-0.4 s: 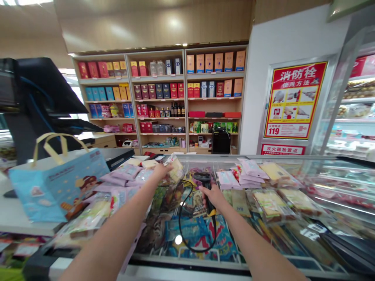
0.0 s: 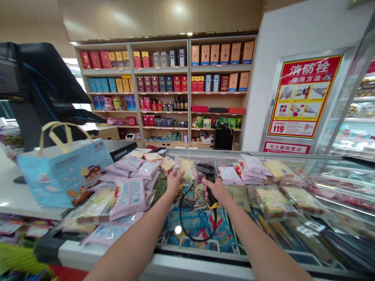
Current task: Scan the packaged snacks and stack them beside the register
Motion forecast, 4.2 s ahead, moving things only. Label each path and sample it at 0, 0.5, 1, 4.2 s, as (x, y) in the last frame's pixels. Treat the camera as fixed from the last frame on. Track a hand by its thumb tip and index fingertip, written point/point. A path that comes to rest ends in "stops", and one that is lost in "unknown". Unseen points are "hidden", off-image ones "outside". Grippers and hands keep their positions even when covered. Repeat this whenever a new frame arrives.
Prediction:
clear-wrapped sandwich: (186, 169) (181, 172) (181, 171) (265, 164)
clear-wrapped yellow cake slice: (168, 164) hidden hidden (178, 172)
left hand: (185, 171)/(182, 171) (178, 169)/(174, 166) (177, 169)/(174, 167) (176, 171)/(173, 173)
right hand: (200, 180)/(204, 181) (202, 189)/(207, 185) (201, 192)/(204, 190) (202, 178)/(207, 179)

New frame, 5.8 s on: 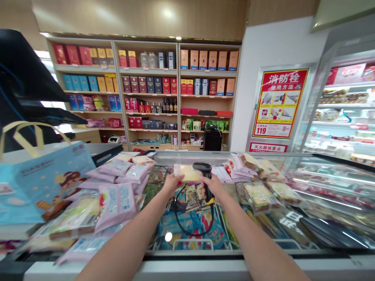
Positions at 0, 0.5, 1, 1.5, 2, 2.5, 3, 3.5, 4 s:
black and yellow barcode scanner: (205, 175) (256, 182) (252, 185) (214, 175) (204, 174) (195, 179) (186, 187) (184, 189) (191, 187)
clear-wrapped yellow cake slice: (187, 173) (202, 179) (217, 185) (235, 192) stops
clear-wrapped yellow cake slice: (142, 160) (142, 160) (142, 160) (142, 160) (149, 158) (156, 156) (162, 173) (165, 171) (172, 173)
right hand: (197, 176)/(202, 180) (244, 180)/(251, 189) (240, 185)/(248, 190) (206, 175)/(213, 179) (197, 178)/(201, 179) (189, 185)/(192, 185) (180, 196)/(185, 196) (179, 199)/(184, 198) (184, 193)/(189, 192)

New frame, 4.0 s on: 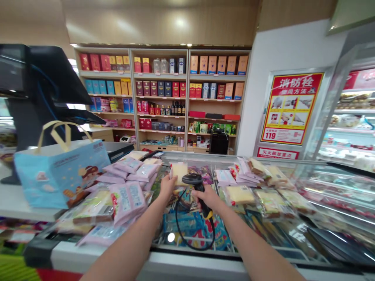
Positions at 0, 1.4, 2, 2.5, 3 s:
black and yellow barcode scanner: (196, 187) (240, 187) (184, 184) (188, 183) (180, 193)
clear-wrapped yellow cake slice: (179, 173) (255, 192) stops
pink snack packet: (128, 201) (128, 201) (125, 203) (145, 191) (154, 174)
left hand: (178, 175)/(177, 176) (176, 187)/(171, 173) (128, 209)/(109, 195) (139, 193)/(140, 194) (152, 182)/(154, 182)
right hand: (190, 192)/(194, 192) (230, 189)/(235, 192) (175, 188)/(180, 188) (179, 187)/(183, 187) (174, 200)/(178, 200)

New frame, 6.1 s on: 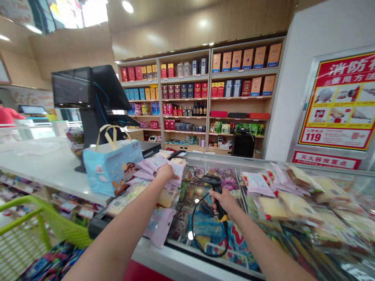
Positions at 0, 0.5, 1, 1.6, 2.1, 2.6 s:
black and yellow barcode scanner: (214, 187) (213, 187) (211, 189) (211, 190) (210, 190) (233, 183)
pink snack packet: (175, 170) (186, 161) (190, 170) (189, 170) (189, 170) (207, 172)
left hand: (181, 168)/(174, 167) (187, 166)/(184, 163) (188, 171)/(187, 169) (187, 172)/(186, 171) (187, 172)/(186, 171) (202, 174)/(202, 172)
right hand: (208, 191)/(213, 200) (206, 192)/(211, 199) (204, 196)/(208, 196) (204, 197)/(208, 199) (205, 198)/(208, 199) (224, 184)/(229, 189)

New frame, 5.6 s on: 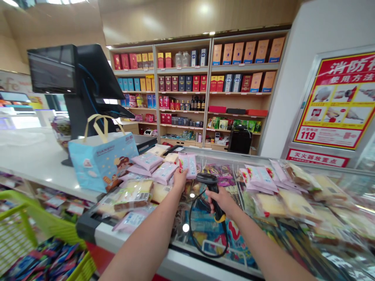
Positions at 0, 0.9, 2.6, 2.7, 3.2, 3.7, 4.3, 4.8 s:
black and yellow barcode scanner: (210, 186) (215, 182) (239, 177) (233, 176) (213, 180) (214, 183) stops
pink snack packet: (187, 166) (195, 167) (281, 174) stops
pink snack packet: (165, 173) (165, 173) (165, 173) (165, 173) (167, 173) (177, 169) (200, 174) (195, 168)
left hand: (187, 169)/(186, 167) (193, 169)/(192, 168) (184, 164)/(182, 158) (176, 165)/(173, 159) (166, 179)/(165, 169) (176, 171)/(173, 163) (201, 165)/(199, 172) unknown
right hand: (204, 192)/(207, 193) (207, 185)/(211, 188) (230, 178)/(235, 187) (224, 177)/(229, 186) (206, 182)/(211, 189) (206, 186)/(209, 188) (206, 185)/(210, 190) (206, 185)/(210, 194)

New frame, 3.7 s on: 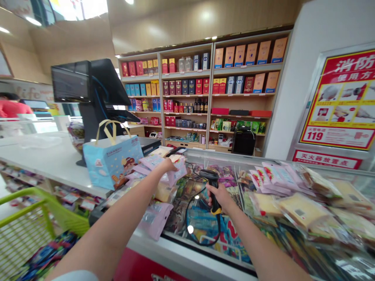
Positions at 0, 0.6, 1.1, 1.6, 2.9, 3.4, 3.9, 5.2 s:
black and yellow barcode scanner: (212, 182) (212, 181) (212, 182) (209, 183) (217, 178) (288, 182) (308, 193) (217, 180)
pink snack packet: (176, 169) (197, 173) (193, 167) (190, 163) (206, 164) (281, 163) (290, 167) (281, 173)
left hand: (178, 171)/(175, 164) (201, 166)/(200, 173) unknown
right hand: (204, 185)/(207, 187) (205, 184)/(208, 189) (205, 184)/(209, 193) (201, 187)/(205, 191) (210, 181)/(215, 188) (276, 180)/(280, 187) (290, 188)/(298, 196) (210, 184)/(214, 186)

